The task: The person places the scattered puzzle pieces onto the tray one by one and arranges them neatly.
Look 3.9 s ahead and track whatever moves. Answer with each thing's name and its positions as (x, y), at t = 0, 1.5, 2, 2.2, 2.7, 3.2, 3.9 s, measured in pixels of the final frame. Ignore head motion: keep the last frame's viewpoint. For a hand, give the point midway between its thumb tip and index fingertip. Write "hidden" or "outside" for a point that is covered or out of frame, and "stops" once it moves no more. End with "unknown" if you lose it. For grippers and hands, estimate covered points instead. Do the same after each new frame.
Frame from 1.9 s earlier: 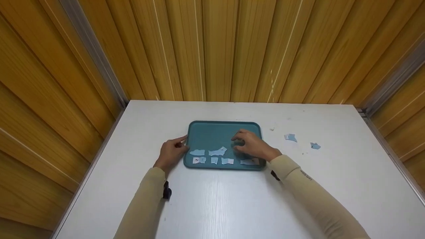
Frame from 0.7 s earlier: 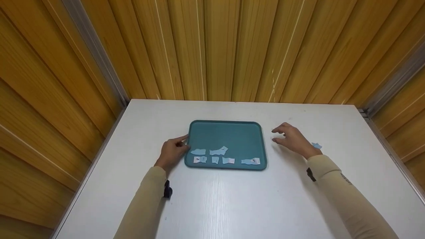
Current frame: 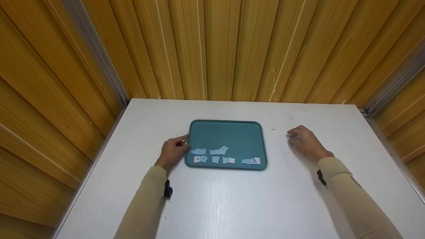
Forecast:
light blue puzzle piece with a white edge: hidden (291, 139) (284, 139) (281, 139) (271, 140) (255, 142) (240, 148)

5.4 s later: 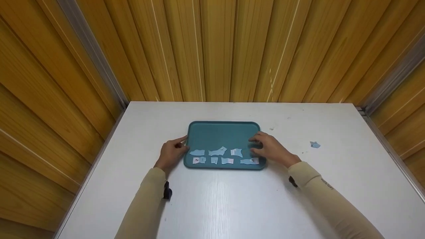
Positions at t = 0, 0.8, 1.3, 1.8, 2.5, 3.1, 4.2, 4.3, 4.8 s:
small jagged light blue puzzle piece: (315, 144) hidden hidden (315, 144) (312, 145) (310, 148) (282, 143) (278, 144) (263, 147)
right hand: (253, 149) (290, 140) (307, 144) (317, 146) (318, 149) (317, 151) (287, 146) (283, 147) (267, 150)

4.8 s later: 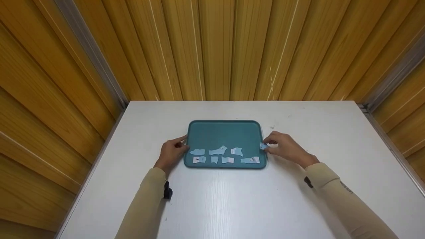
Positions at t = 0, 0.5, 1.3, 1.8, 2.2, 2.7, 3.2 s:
small jagged light blue puzzle piece: (264, 146) (255, 149) stops
left hand: (191, 143) (191, 143) (191, 143) (190, 144) (188, 145) (183, 138) (181, 132)
right hand: (268, 149) (260, 152) (257, 153) (264, 147) (274, 137) (285, 129) (292, 129)

